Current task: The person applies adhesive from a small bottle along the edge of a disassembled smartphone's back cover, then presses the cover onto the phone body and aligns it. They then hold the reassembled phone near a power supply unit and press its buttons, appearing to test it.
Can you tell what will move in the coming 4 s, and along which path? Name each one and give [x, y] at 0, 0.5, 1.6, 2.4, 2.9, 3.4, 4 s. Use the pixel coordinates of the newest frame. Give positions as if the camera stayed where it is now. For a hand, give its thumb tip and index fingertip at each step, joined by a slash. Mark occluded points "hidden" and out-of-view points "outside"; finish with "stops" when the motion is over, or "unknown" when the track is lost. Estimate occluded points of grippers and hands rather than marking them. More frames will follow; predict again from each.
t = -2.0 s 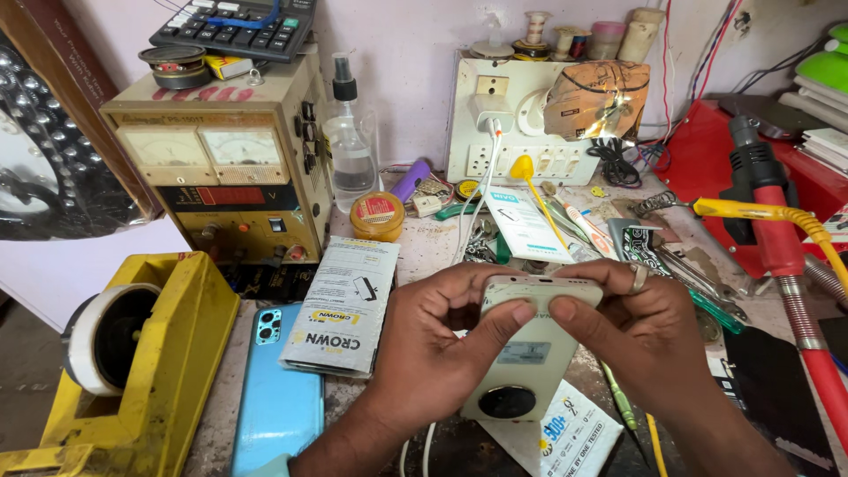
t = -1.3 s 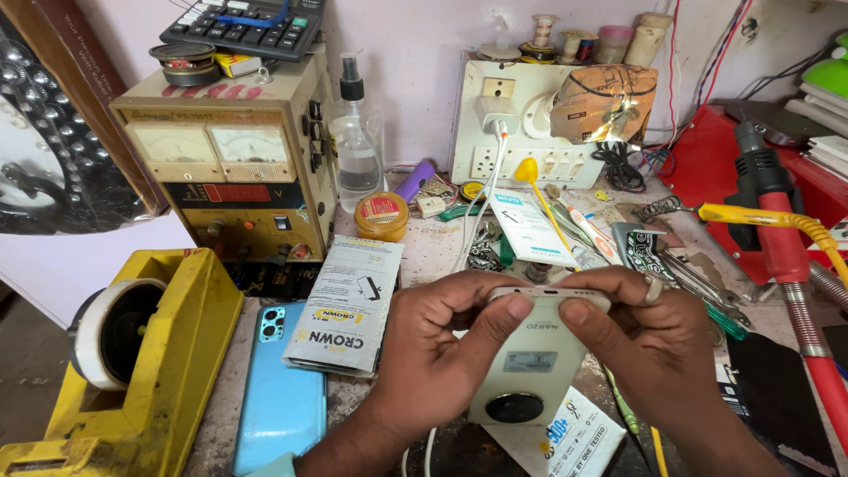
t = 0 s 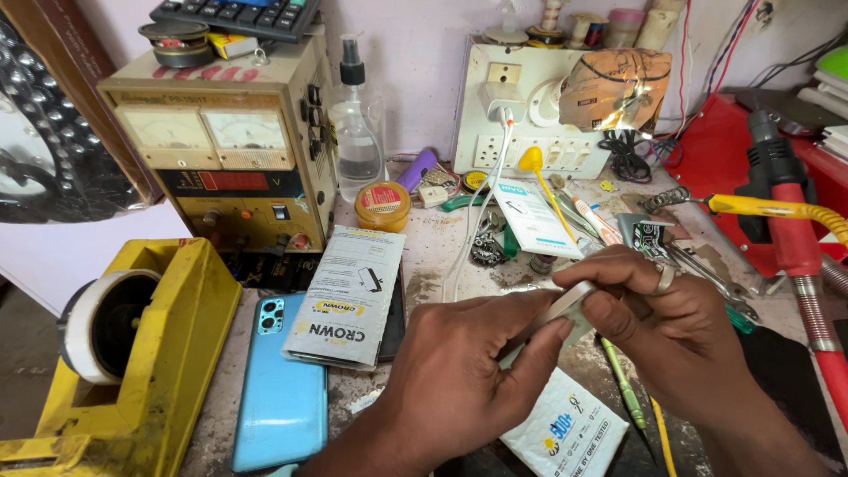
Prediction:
cream smartphone with round camera: [554, 329] [558, 294] [549, 309] [539, 312] [554, 321] [554, 327] [486, 296]
left hand: [559, 332]/[555, 297] [520, 316]/[522, 280] [541, 321]/[543, 294] [521, 299]/[515, 255] [561, 339]/[560, 305] [558, 333]/[563, 304] [497, 289]/[497, 249]
right hand: [596, 306]/[569, 287] [664, 241]/[646, 244] [572, 316]/[591, 286] [588, 311]/[583, 285] [601, 323]/[598, 287] [593, 329]/[591, 295] [572, 283]/[564, 268]

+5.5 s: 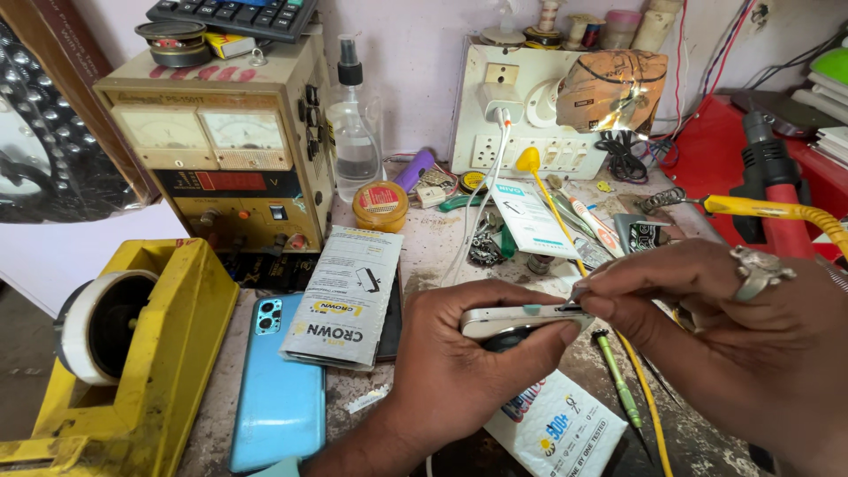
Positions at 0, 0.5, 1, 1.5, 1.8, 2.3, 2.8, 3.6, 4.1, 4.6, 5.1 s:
cream smartphone with round camera: [526, 322] [528, 321] [523, 322] [520, 357] [570, 407] outside outside hidden hidden outside [541, 431]
yellow tape dispenser: [132, 358] [132, 358] [132, 358] [132, 358] [132, 358] [132, 358] [132, 358] [132, 358] [64, 417] [256, 426] [603, 382]
left hand: [565, 334]/[561, 312] [565, 333]/[565, 312] [567, 334]/[560, 312] [511, 325]/[503, 253] [543, 434]/[547, 394] outside outside unknown
right hand: [607, 307]/[604, 284] [603, 342]/[597, 297] [600, 347]/[589, 310] [571, 380]/[565, 352] [621, 439]/[628, 381] outside outside outside outside outside outside/[677, 424]

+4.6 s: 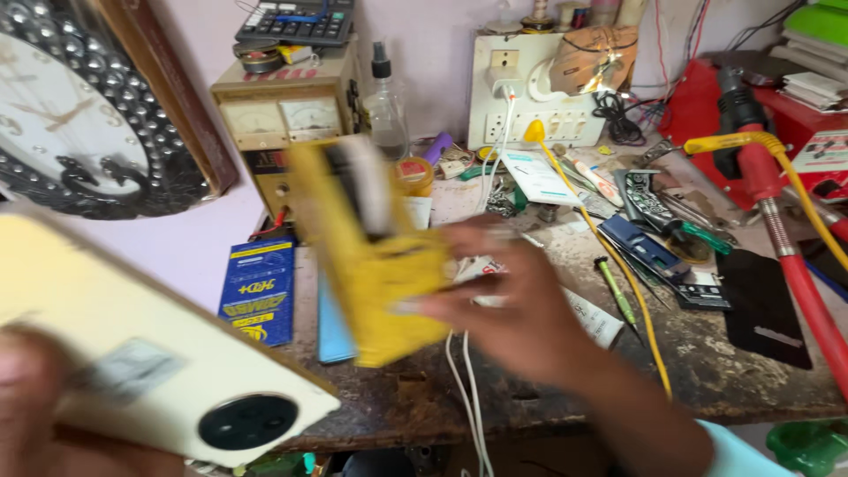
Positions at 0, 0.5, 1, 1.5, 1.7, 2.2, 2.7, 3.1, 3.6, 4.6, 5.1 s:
cream smartphone with round camera: [146, 355] [526, 190] [527, 205] [527, 209] [528, 209] [536, 213] [540, 208] [530, 219] [531, 220] [551, 217] [557, 237]
yellow tape dispenser: [368, 252] [591, 252] [589, 234] [589, 234] [589, 234] [586, 232] [538, 146] stops
strip of clear tape: hidden hidden hidden [625, 235] [626, 237] [631, 251] [607, 175] [569, 168] [563, 171] [591, 209] [590, 236]
left hand: [79, 318]/[79, 300] [520, 175]/[524, 159] [528, 195]/[525, 190] [528, 202]/[518, 207] [528, 203]/[523, 203] [536, 208]/[532, 203] [561, 201]/[561, 182] [552, 191]/[553, 174] [565, 191]/[557, 181] [581, 225]/[571, 214] [582, 247]/[572, 230]
right hand: [429, 308]/[429, 250] [639, 300]/[639, 265] [617, 213]/[622, 232] [646, 226]/[637, 241] [642, 236]/[628, 244] [637, 259]/[623, 265] [700, 166]/[626, 180] [637, 149]/[581, 169] [628, 151]/[603, 200] [601, 197]/[599, 203] [602, 222]/[597, 230]

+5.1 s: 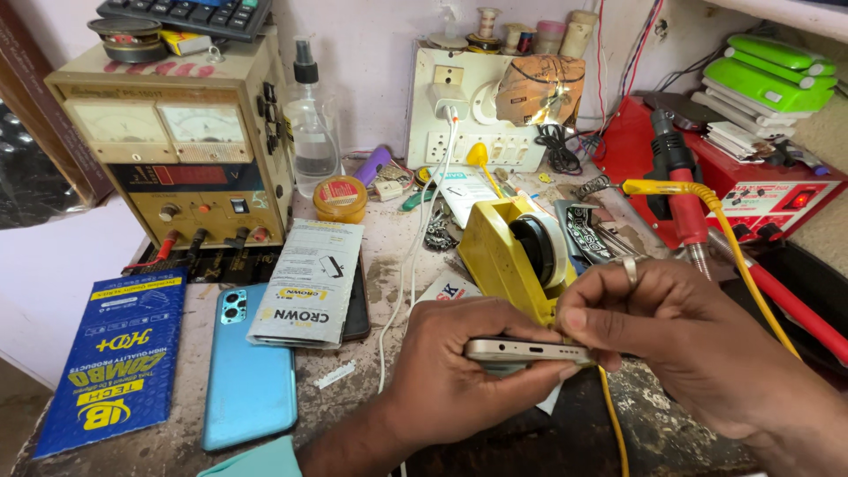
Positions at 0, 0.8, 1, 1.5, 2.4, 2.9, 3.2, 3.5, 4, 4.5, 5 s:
cream smartphone with round camera: [527, 354] [523, 354] [508, 334] [507, 329] [497, 314] [502, 327] [503, 333] [503, 333] [533, 313] [547, 378] [498, 357]
yellow tape dispenser: [517, 262] [517, 262] [517, 262] [517, 262] [560, 275] [569, 298] [567, 299] [564, 296] [520, 293] stops
strip of clear tape: hidden hidden hidden [573, 274] [592, 308] [603, 316] [605, 320] [607, 320] [676, 355] [622, 387] [598, 397]
left hand: [561, 372]/[547, 345] [558, 378]/[559, 344] [550, 358]/[545, 333] [549, 349]/[542, 324] [529, 324]/[526, 299] [521, 344]/[527, 325] [525, 344]/[533, 318] [526, 344]/[533, 311] [532, 337]/[542, 299] [525, 397]/[572, 337] [542, 379]/[561, 333]
right hand: [578, 320]/[569, 325] [584, 321]/[575, 313] [657, 272]/[637, 273] [580, 279]/[579, 298] [599, 321]/[596, 337] [610, 327]/[599, 331] [611, 330]/[601, 342] [615, 330]/[609, 342] [696, 345]/[686, 349] [632, 418]/[638, 369] [598, 428]/[620, 370]

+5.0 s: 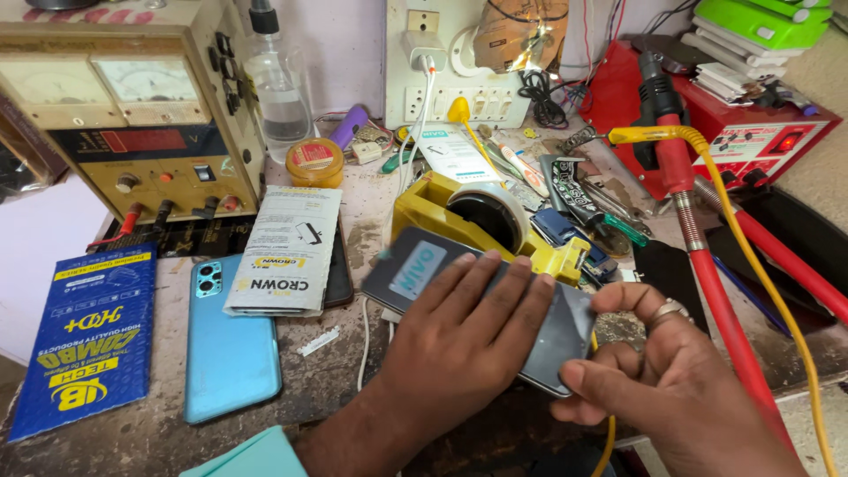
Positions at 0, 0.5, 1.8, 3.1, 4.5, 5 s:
cream smartphone with round camera: [480, 307] [468, 294] [555, 308] [467, 295] [510, 314] [528, 257]
strip of clear tape: hidden hidden hidden [553, 225] hidden [616, 275]
left hand: [522, 324]/[539, 276] [534, 322]/[551, 276] [518, 330]/[541, 245] [491, 270]/[491, 254] [516, 364]/[519, 209] [516, 324]/[529, 237]
right hand: [579, 371]/[602, 315] [576, 381]/[584, 398] [563, 347]/[549, 337] [570, 217]/[568, 214] [603, 328]/[645, 264] [607, 307]/[647, 258]

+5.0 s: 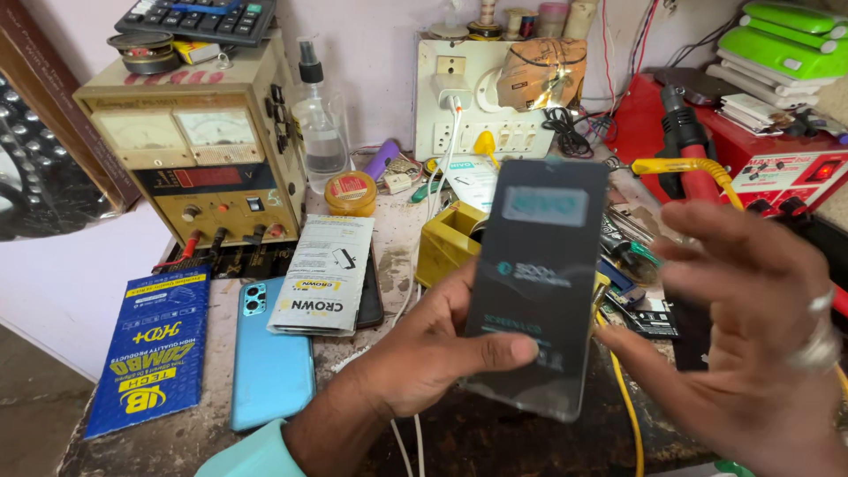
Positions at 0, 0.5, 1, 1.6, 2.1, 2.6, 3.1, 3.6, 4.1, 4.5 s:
cream smartphone with round camera: [535, 286] [503, 263] [507, 262] [485, 268] [487, 289] [470, 280] [474, 257] [481, 260] [493, 271] [503, 282]
yellow tape dispenser: [457, 249] [457, 249] [457, 249] [457, 249] [457, 249] [457, 249] [457, 249] [457, 249] [557, 301] [561, 285]
strip of clear tape: [620, 305] [575, 357] [533, 348] [536, 358] [524, 394] hidden hidden hidden hidden hidden
strip of clear tape: hidden hidden hidden hidden hidden hidden [558, 270] [578, 286] [600, 309] [624, 304]
left hand: [523, 348]/[538, 268] [507, 324]/[502, 244] [510, 316]/[507, 256] [477, 291]/[494, 264] [499, 383]/[515, 302] [476, 349]/[504, 269] [509, 308]/[487, 258] [518, 302]/[495, 260] [502, 290]/[502, 263] [524, 300]/[517, 267]
right hand: [613, 335]/[649, 290] [593, 374]/[591, 304] [547, 354]/[574, 304] [549, 360]/[585, 316] [520, 389]/[558, 344] [479, 348]/[496, 268] [568, 273]/[566, 286] [602, 274]/[595, 289] [604, 308]/[605, 323] [796, 310]/[654, 309]

